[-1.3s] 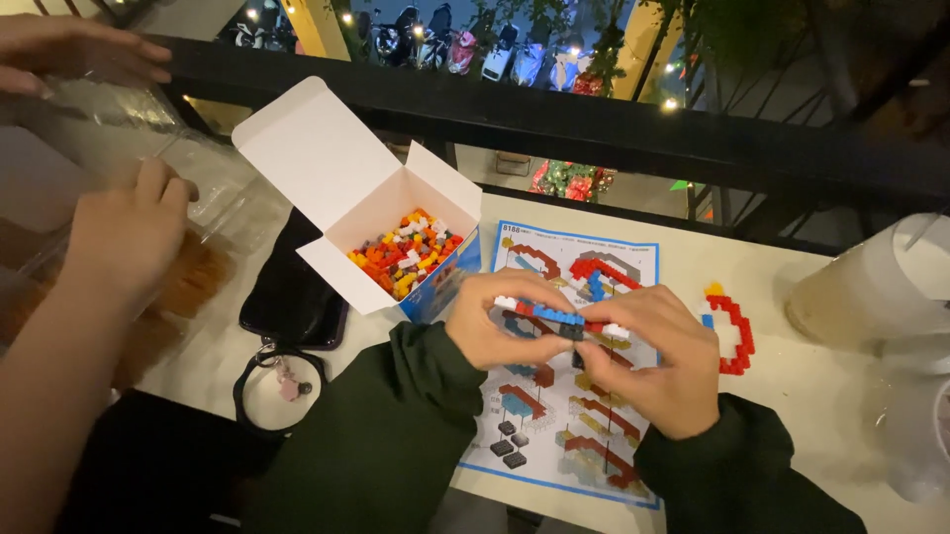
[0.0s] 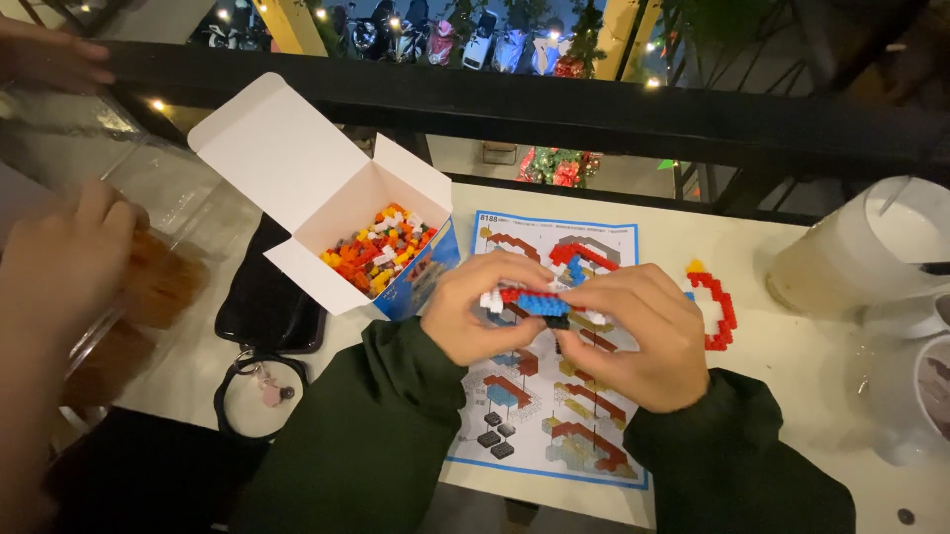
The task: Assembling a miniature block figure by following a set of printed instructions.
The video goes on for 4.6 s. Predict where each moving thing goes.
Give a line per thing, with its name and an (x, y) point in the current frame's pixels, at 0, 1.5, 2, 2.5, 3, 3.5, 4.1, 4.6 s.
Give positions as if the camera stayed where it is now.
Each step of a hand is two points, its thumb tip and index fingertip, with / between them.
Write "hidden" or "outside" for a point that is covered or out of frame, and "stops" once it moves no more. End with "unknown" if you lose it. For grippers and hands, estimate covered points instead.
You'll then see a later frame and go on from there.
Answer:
red, white and blue block assembly: (540, 304) (544, 302) (544, 278) (540, 279) (535, 277) (546, 264) (523, 247) (555, 268)
small black brick: (563, 348) (563, 348) (563, 348) (563, 348) (563, 348) (563, 348) (563, 341) (575, 277)
left hand: (549, 318)/(549, 294) (538, 313)/(541, 294) (542, 297)/(537, 281) (542, 299)/(529, 294) (542, 297)/(526, 297) (541, 279)/(543, 268) (528, 261)/(529, 250) (543, 279)/(551, 255)
right hand: (561, 328)/(559, 300) (555, 333)/(560, 295) (549, 323)/(561, 284) (551, 322)/(561, 291) (549, 321)/(559, 295) (558, 295)/(559, 276) (554, 362)/(556, 325) (585, 284)/(591, 259)

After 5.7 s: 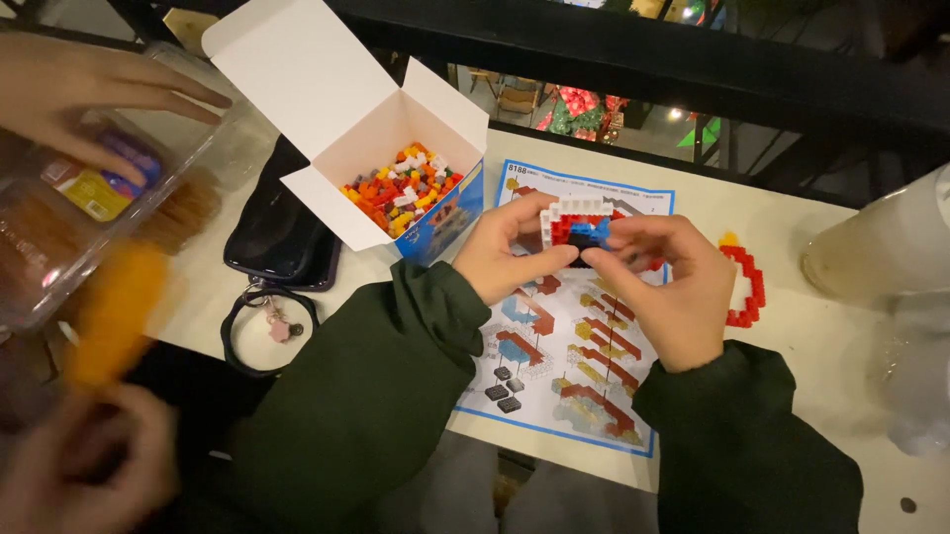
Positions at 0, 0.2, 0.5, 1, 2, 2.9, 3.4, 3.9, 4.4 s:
red, white and blue block assembly: (579, 227) (577, 228) (577, 230) (561, 227) (579, 251) (588, 256) (586, 262) (585, 268) (584, 272)
small black brick: (585, 242) (581, 245) (583, 240) (570, 218) (580, 260) (580, 264) (576, 269) (578, 275) (577, 279)
left hand: (577, 254)/(582, 214) (576, 257)/(581, 214) (576, 252)/(577, 214) (550, 221)/(548, 201) (568, 265)/(580, 234) (567, 261)/(586, 238) (570, 274)/(584, 248) (571, 282)/(585, 255) (570, 286)/(578, 266)
right hand: (585, 255)/(611, 228) (589, 248)/(603, 238) (591, 244)/(605, 234) (630, 207)/(591, 216) (594, 263)/(596, 235) (588, 274)/(600, 241) (576, 285)/(596, 248) (578, 286)/(593, 255) (583, 293)/(588, 265)

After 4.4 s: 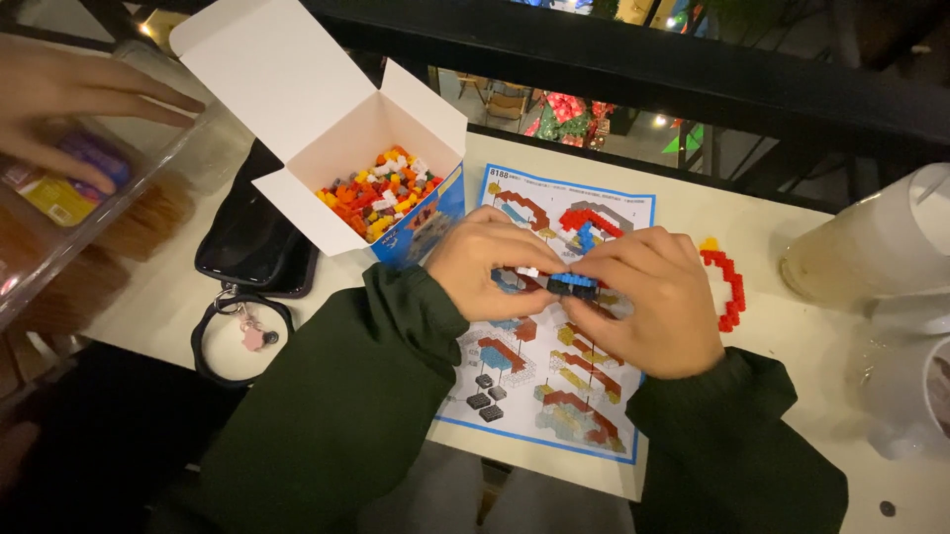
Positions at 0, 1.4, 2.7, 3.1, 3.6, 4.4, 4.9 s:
red, white and blue block assembly: (567, 280) (571, 238) (564, 240) (566, 230) (574, 219) (566, 224) (567, 226)
left hand: (553, 295)/(562, 274) (563, 271)/(562, 225) (545, 247)/(544, 246) (516, 227)/(549, 245) (543, 228)/(539, 164) (560, 253)/(545, 189) (559, 253)/(546, 192)
right hand: (567, 302)/(571, 273) (581, 266)/(590, 234) (582, 261)/(608, 214) (571, 264)/(573, 262) (574, 252)/(584, 246) (566, 258)/(582, 249) (566, 256)/(584, 251)

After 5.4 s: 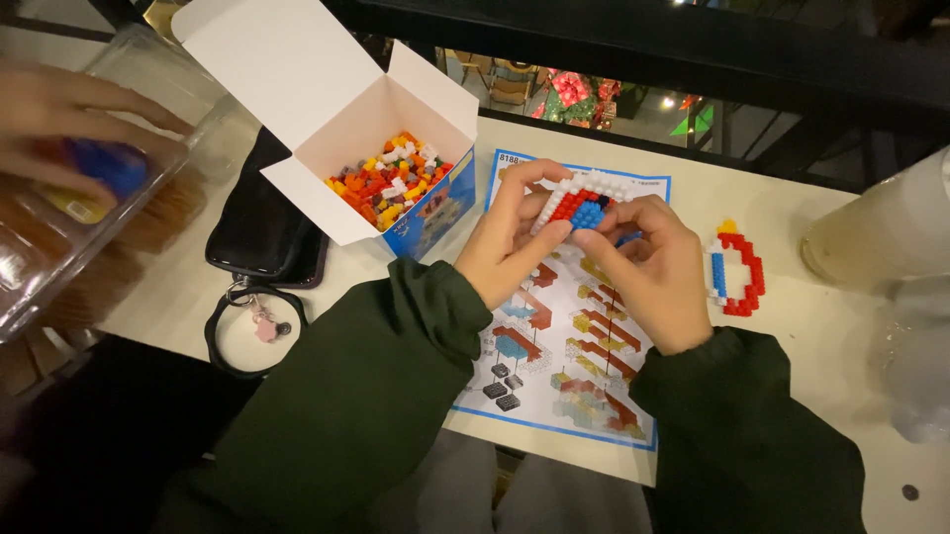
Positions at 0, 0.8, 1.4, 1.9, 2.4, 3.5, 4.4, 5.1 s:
red, white and blue block assembly: (583, 208) (574, 201) (558, 224) (552, 266) stops
left hand: (565, 223)/(563, 173) (556, 206)/(547, 148) (557, 220)/(555, 172) (548, 246)/(549, 233) (543, 238)/(546, 237) (546, 231)/(546, 239) (549, 232)/(544, 241) (546, 233)/(549, 228)
right hand: (577, 232)/(599, 230) (611, 208)/(599, 206) (626, 225)/(613, 186) (576, 251)/(582, 240) (580, 253)/(577, 242) (578, 279)/(574, 247) (572, 301)/(570, 244) (585, 261)/(583, 234)

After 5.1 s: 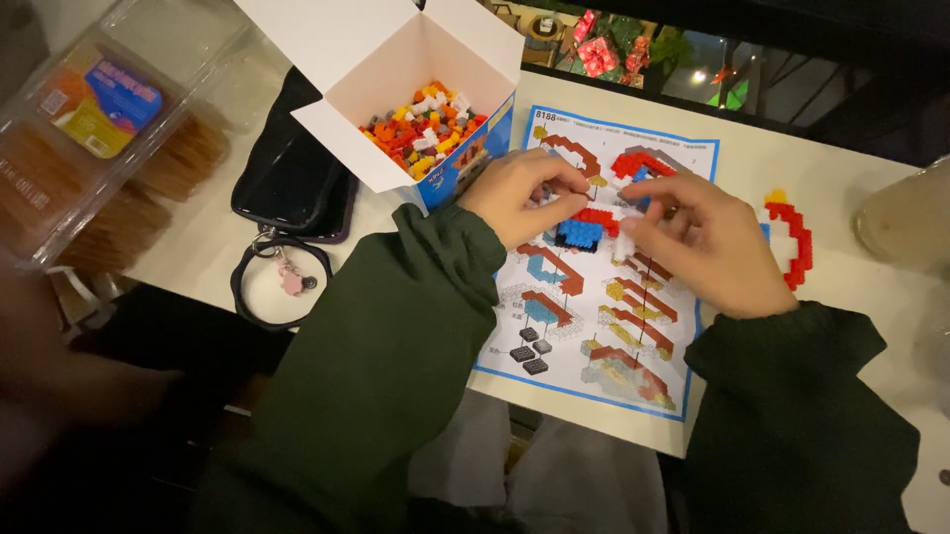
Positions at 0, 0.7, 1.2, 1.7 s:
left hand: (583, 198)/(586, 192) (581, 210)/(587, 189) (583, 224)/(592, 195) (583, 224)/(591, 195)
right hand: (626, 228)/(624, 199) (629, 220)/(622, 200) (604, 243)/(615, 210) (602, 243)/(613, 211)

